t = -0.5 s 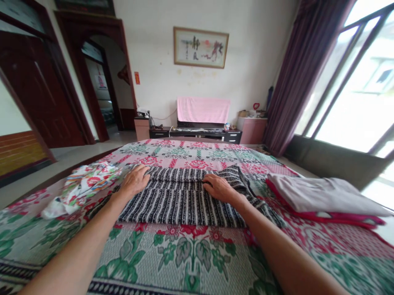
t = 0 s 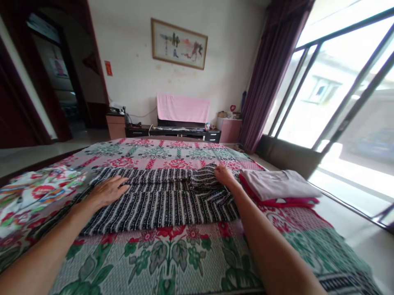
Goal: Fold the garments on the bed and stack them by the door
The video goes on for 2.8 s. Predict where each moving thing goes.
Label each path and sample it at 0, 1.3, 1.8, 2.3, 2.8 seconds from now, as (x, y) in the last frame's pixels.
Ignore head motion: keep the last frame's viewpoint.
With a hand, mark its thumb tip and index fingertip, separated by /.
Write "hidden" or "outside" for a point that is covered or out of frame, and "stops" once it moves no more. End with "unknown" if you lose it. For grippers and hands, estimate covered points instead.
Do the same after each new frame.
right hand: (217, 171)/(214, 171) (187, 182)/(188, 172) (187, 181)/(190, 174) (196, 177)/(196, 175) (210, 195)/(212, 189)

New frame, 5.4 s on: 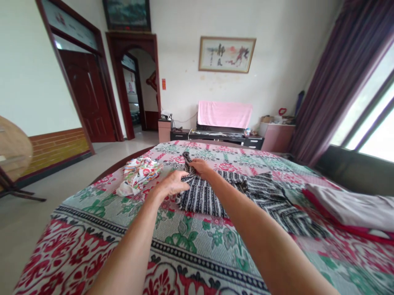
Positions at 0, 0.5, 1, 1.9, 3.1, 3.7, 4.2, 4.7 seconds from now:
black and white striped sweater: (240, 195) (249, 196) (249, 196) (244, 198) (230, 197) (237, 200) (238, 202) (237, 205)
left hand: (187, 187)/(189, 175) (212, 210)/(213, 201) (208, 209)/(210, 209) (192, 191)/(191, 193) (175, 196)/(175, 195) (214, 189)/(215, 190) (222, 192)/(222, 188) (225, 209)/(219, 194)
right hand: (185, 164)/(185, 166) (217, 180)/(218, 173) (218, 181)/(218, 173) (210, 184)/(208, 183) (181, 175)/(184, 171) (217, 168)/(218, 168) (229, 178)/(230, 169) (223, 181)/(221, 172)

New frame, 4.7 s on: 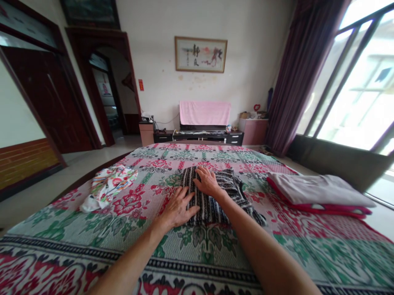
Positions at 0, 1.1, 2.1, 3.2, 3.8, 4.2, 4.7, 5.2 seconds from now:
black and white striped sweater: (209, 201) (215, 194) (205, 185) (196, 195) (196, 187) (201, 192) (197, 192) (194, 193)
left hand: (198, 207)/(193, 193) (210, 207)/(213, 202) (216, 201)/(215, 202) (183, 205)/(175, 209) (175, 183)/(172, 182) (173, 181)/(173, 176) (177, 179)/(176, 179) (176, 177)/(174, 174)
right hand: (196, 180)/(195, 172) (237, 179)/(240, 174) (223, 164)/(225, 166) (203, 169)/(204, 171) (219, 170)/(218, 169) (228, 187)/(227, 180) (222, 183)/(213, 177) (213, 188)/(206, 180)

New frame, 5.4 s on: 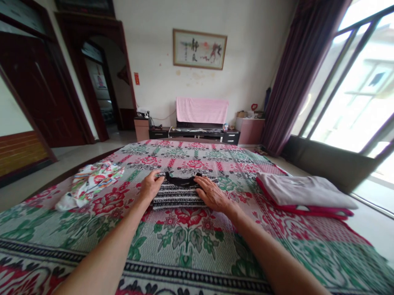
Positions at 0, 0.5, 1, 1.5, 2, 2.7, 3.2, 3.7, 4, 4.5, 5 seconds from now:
black and white striped sweater: (182, 193) (187, 192) (188, 193) (187, 192) (183, 192) (186, 191) (185, 191) (187, 190) (187, 191) (186, 191) (202, 182)
left hand: (163, 177)/(160, 172) (180, 181)/(179, 175) (185, 190)/(182, 181) (182, 183)/(181, 175) (159, 187)/(158, 187) (159, 191)/(158, 185) (158, 191)/(154, 186) (159, 191)/(155, 196) (158, 190)/(156, 194) (157, 192)/(156, 196) (176, 179)/(175, 181)
right hand: (198, 190)/(193, 181) (197, 190)/(192, 183) (197, 190)/(192, 183) (189, 193)/(186, 186) (204, 185)/(200, 177) (216, 190)/(218, 185) (215, 191)/(219, 184) (214, 191)/(215, 194) (214, 189)/(215, 195) (215, 191)/(216, 196) (237, 179)/(237, 185)

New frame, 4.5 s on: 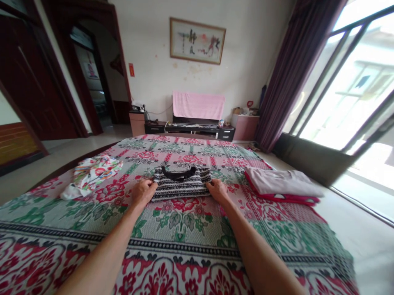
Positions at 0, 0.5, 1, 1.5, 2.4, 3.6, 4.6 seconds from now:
black and white striped sweater: (181, 184) (198, 176) (271, 171) (287, 177) (283, 179) stops
white colorful printed garment: (93, 175) (93, 175) (93, 175) (93, 175) (93, 175) (103, 171) (162, 175)
left hand: (154, 184)/(154, 187) (172, 172)/(171, 174) (244, 166)/(242, 169) (260, 172)/(257, 176) (153, 187)/(154, 186) (121, 177)/(123, 177) (149, 177)/(146, 176)
right hand: (207, 183)/(207, 188) (226, 172)/(226, 178) (301, 170)/(297, 176) (315, 171)/(317, 170) (198, 190)/(193, 189) (194, 182)/(189, 182) (186, 183)/(186, 179)

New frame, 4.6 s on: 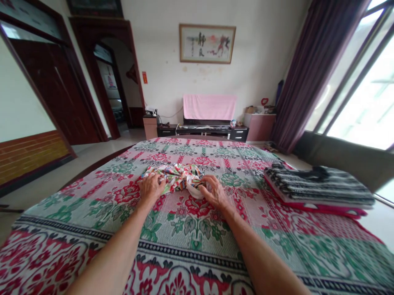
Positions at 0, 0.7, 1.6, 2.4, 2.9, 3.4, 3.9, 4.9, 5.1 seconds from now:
white colorful printed garment: (175, 177) (184, 176) (188, 180) (186, 174) (190, 185) (191, 186) (189, 181) (189, 185) (183, 181)
left hand: (163, 180)/(160, 179) (143, 172)/(144, 174) (155, 167)/(151, 158) (155, 167)/(155, 168) (156, 175)/(157, 172) (163, 188)/(167, 185) (163, 174)/(163, 178) (174, 175)/(179, 175) (154, 168)/(157, 166)
right hand: (201, 186)/(200, 182) (228, 173)/(227, 177) (236, 171)/(237, 168) (225, 177)/(221, 175) (228, 176)/(226, 171) (196, 203)/(195, 197) (217, 169)/(212, 172) (210, 176)/(204, 171) (229, 176)/(223, 172)

